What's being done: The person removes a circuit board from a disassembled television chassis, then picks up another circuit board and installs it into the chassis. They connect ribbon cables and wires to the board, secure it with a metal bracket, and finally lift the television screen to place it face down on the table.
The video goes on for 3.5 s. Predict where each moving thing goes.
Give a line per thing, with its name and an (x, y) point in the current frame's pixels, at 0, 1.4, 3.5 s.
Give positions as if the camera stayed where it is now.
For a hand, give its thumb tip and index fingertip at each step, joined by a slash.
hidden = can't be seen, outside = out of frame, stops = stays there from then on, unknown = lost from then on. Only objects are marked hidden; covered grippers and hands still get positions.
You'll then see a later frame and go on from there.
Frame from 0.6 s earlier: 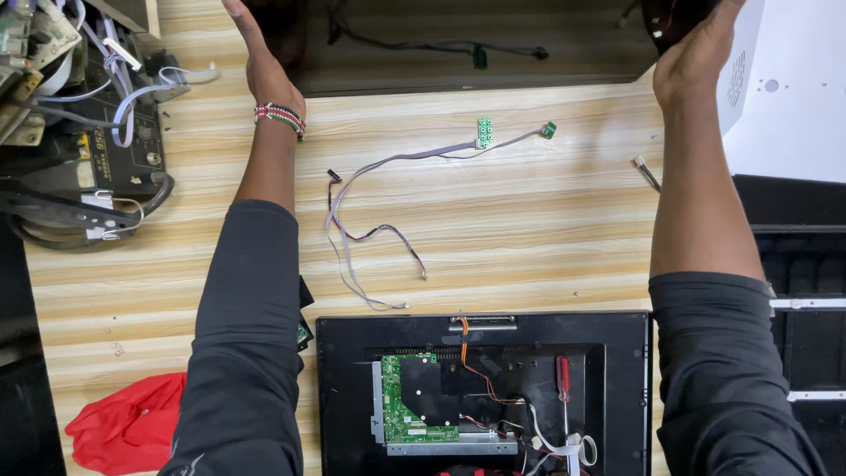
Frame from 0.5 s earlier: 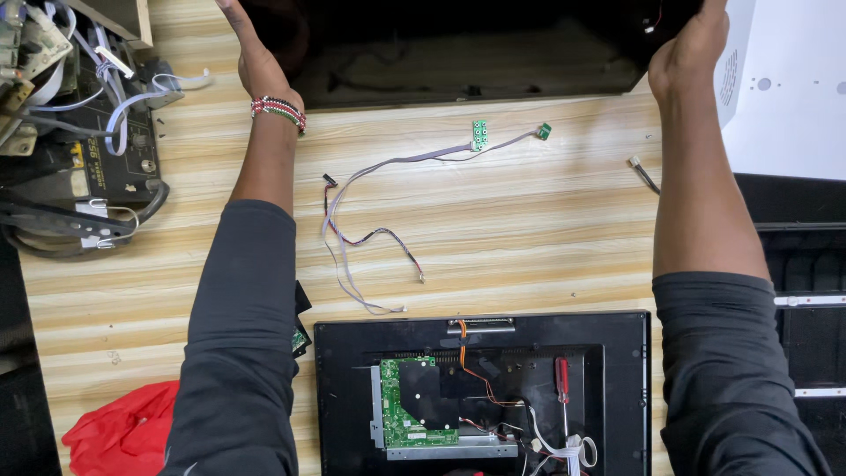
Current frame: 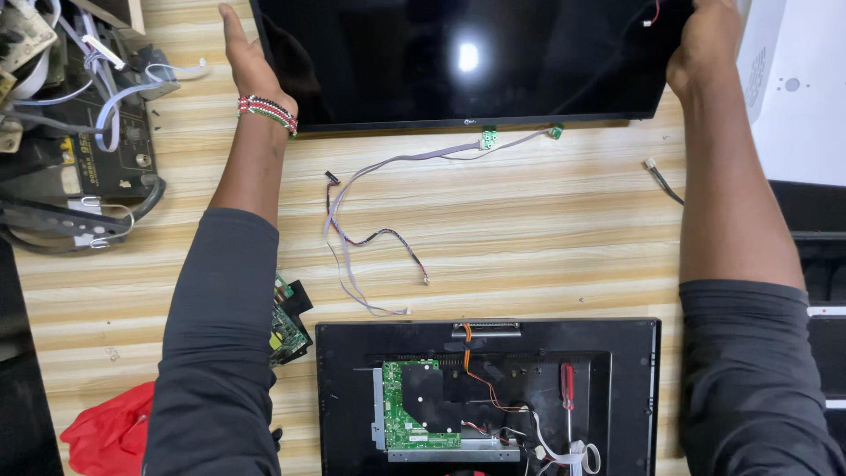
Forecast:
black television screen: (473, 59) (474, 61) (395, 58)
left hand: (220, 10)/(229, 19) (226, 17)/(274, 9) outside/(196, 21)
right hand: outside outside outside/(602, 8)

